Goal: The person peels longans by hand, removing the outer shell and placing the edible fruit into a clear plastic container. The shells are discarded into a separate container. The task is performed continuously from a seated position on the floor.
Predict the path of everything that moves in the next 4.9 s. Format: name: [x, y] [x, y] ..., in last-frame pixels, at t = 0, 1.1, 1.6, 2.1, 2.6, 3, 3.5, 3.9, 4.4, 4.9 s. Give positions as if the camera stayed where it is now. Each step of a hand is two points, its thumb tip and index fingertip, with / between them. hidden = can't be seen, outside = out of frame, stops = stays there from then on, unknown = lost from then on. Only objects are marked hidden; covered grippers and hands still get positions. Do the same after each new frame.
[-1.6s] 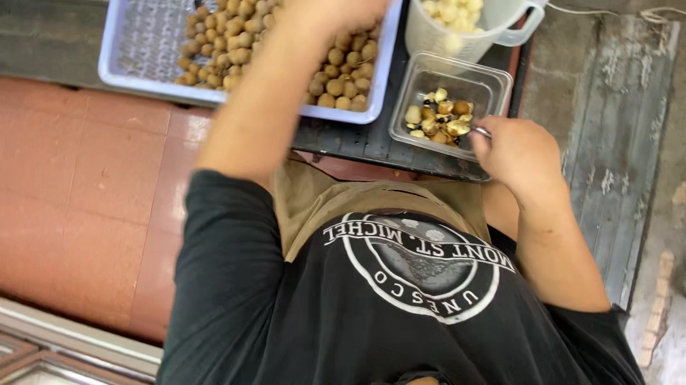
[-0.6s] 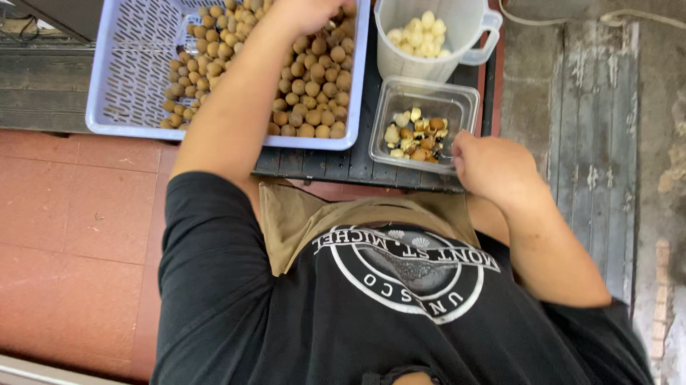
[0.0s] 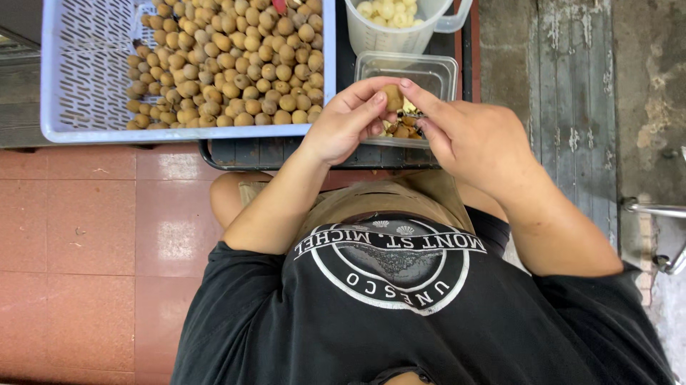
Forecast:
longan fruit: [391, 98] [395, 110] [389, 115] [392, 100] [387, 100] [393, 105] [398, 108] [402, 109] [396, 113] [388, 112]
left hand: [383, 96]/[403, 82] [390, 97]/[406, 104] [383, 102]/[401, 121] [387, 106]/[397, 84] [388, 109]/[389, 85] [392, 107]/[396, 91] [389, 97]/[396, 106] [396, 101]/[400, 106] [395, 90]/[386, 126] [379, 88]/[387, 118]
right hand: [424, 123]/[403, 84] [413, 121]/[399, 97] [431, 118]/[426, 91] [424, 118]/[416, 111] [416, 113]/[411, 106] [413, 115]/[413, 109] [419, 118]/[430, 112] [418, 121]/[427, 122] [415, 124]/[420, 121] [405, 114]/[403, 128]

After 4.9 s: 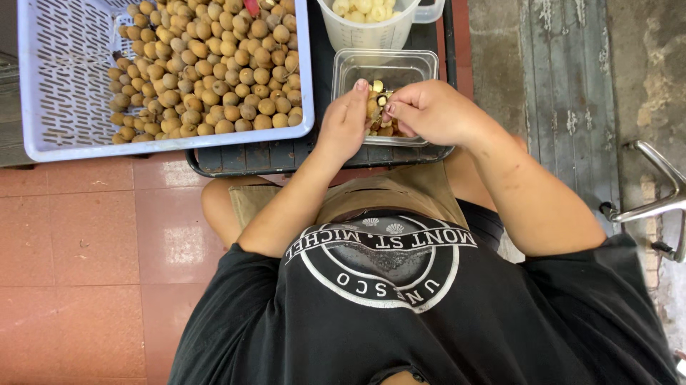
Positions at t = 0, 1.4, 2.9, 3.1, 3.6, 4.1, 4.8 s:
small metal pitting tool: [387, 107] [401, 116] [433, 96] [405, 116] [398, 117] [401, 117] hidden
longan fruit: [372, 108] [375, 102] [377, 108] [382, 110] [384, 114] [386, 111] [391, 98]
left hand: [360, 85]/[372, 115] [366, 106]/[376, 81] [372, 108]/[376, 96] [374, 109]/[380, 97] [376, 113]/[382, 103] [374, 113]/[378, 106] [380, 106]/[383, 85]
right hand: [389, 109]/[388, 124] [411, 117]/[401, 104] [436, 115]/[429, 64] [410, 119]/[392, 88] [403, 122]/[387, 98] [405, 117]/[390, 97] [414, 116]/[406, 77]

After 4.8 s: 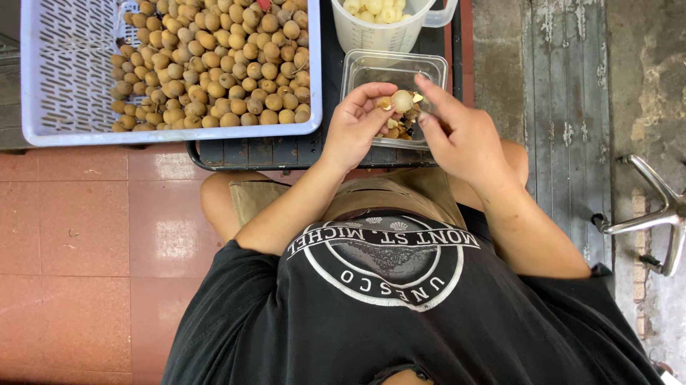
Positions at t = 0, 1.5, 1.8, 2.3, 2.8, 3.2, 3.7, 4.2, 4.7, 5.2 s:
small metal pitting tool: hidden hidden hidden hidden hidden hidden [416, 100] [393, 102] [387, 95] [388, 116]
longan fruit: hidden hidden hidden [350, 84] [364, 98] [368, 87] [381, 96] [375, 90] [372, 90] [379, 104]
left hand: [390, 108]/[394, 87] [253, 79]/[244, 76] [274, 79]/[269, 61] [335, 80]/[359, 66] [355, 89]/[372, 79] [364, 86]/[375, 76] [370, 96]/[386, 80] [366, 96]/[376, 72] [366, 100]/[368, 75] [373, 84]/[385, 102]
right hand: [425, 120]/[420, 81] [412, 38]/outside [406, 90]/[392, 62] [391, 110]/[364, 69] [391, 113]/[363, 80] [390, 99]/[368, 76] [417, 104]/[416, 75] [402, 111]/[400, 104] [393, 105]/[391, 97] [392, 125]/[403, 121]

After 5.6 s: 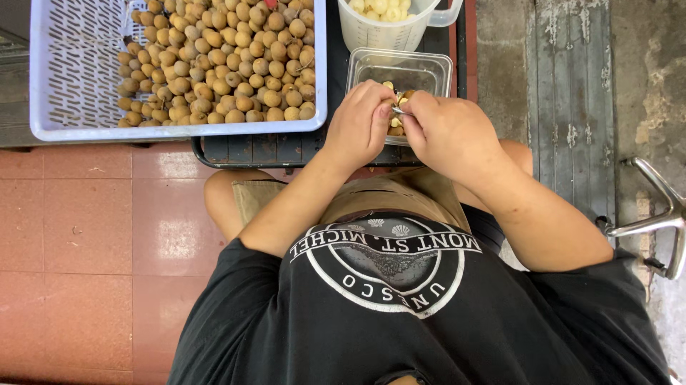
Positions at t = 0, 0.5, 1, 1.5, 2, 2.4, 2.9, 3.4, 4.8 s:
small metal pitting tool: [398, 110] [401, 118] [397, 106] [411, 92] [414, 94] [413, 109] [409, 104] [418, 122] [417, 98]
longan fruit: [388, 107] [387, 108] [386, 100] [388, 96] [393, 92] [397, 96] [393, 97] [393, 104] [389, 92]
left hand: [387, 103]/[391, 101] [385, 96]/[379, 123] [382, 75]/[387, 117] [392, 100]/[389, 92] [393, 104]/[394, 78] [392, 104]/[398, 77] [381, 96]/[389, 85] [388, 102]/[392, 91] [370, 82]/[383, 67]
right hand: [405, 119]/[415, 112] [407, 125]/[409, 122] [404, 108]/[407, 118] [422, 95]/[412, 87] [426, 99]/[424, 90] [417, 114]/[402, 82] [411, 107]/[397, 84] [425, 126]/[404, 93] [424, 103]/[412, 99]

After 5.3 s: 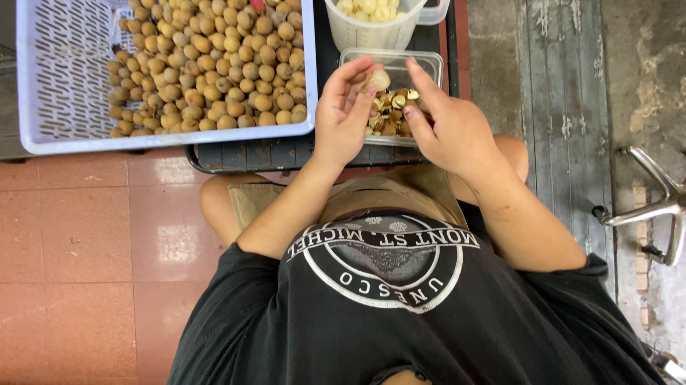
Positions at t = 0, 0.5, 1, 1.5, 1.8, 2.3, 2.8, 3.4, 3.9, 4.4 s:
small metal pitting tool: hidden hidden hidden hidden [399, 95] [373, 114] [381, 120] hidden hidden [402, 106]
longan fruit: [378, 80] [375, 98] [423, 40] hidden hidden hidden hidden hidden hidden hidden
longan fruit: hidden hidden hidden hidden hidden [320, 72] [363, 111] [370, 113] [371, 102] [371, 93]
left hand: [370, 89]/[370, 65] [378, 101]/[382, 85] [386, 101]/[378, 60] [245, 28]/[248, 20] [256, 46]/[252, 34] [308, 76]/[323, 59] [361, 111]/[375, 98] [367, 111]/[381, 108] [370, 116]/[374, 137] [374, 103]/[378, 81]
right hand: [411, 115]/[411, 68] [405, 115]/[384, 82] [432, 44]/[436, 1] [397, 52]/[389, 13] [394, 102]/[385, 68] [379, 119]/[355, 87] [394, 126]/[359, 94] [388, 122]/[367, 98] [396, 92]/[381, 79] [408, 117]/[408, 104]

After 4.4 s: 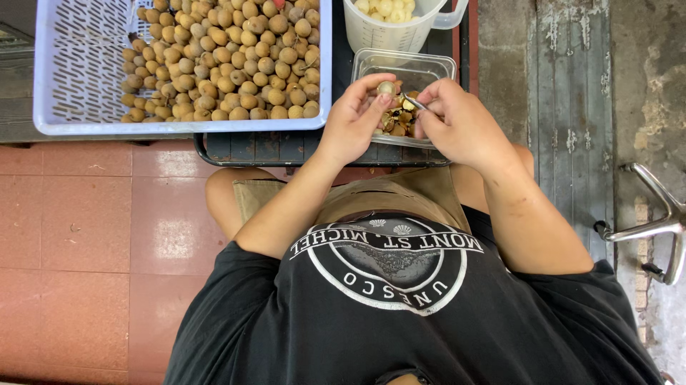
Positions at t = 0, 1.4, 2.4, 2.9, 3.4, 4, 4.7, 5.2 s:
small metal pitting tool: [416, 104] [396, 111] [402, 114] [425, 96] [422, 110] [425, 102] [417, 101] [412, 101]
longan fruit: [386, 90] [385, 109] [392, 113] [399, 100] stops
left hand: [388, 99]/[393, 79] [383, 80]/[389, 116] [387, 82]/[396, 122] [397, 98]/[403, 88] [397, 109]/[410, 76] [393, 103]/[401, 76] [393, 102]/[402, 79] [391, 93]/[397, 78]
right hand: [421, 115]/[422, 102] [404, 123]/[412, 113] [408, 115]/[402, 130] [443, 98]/[435, 97] [425, 112]/[408, 89] [427, 105]/[420, 78] [418, 115]/[405, 87] [418, 105]/[408, 83]

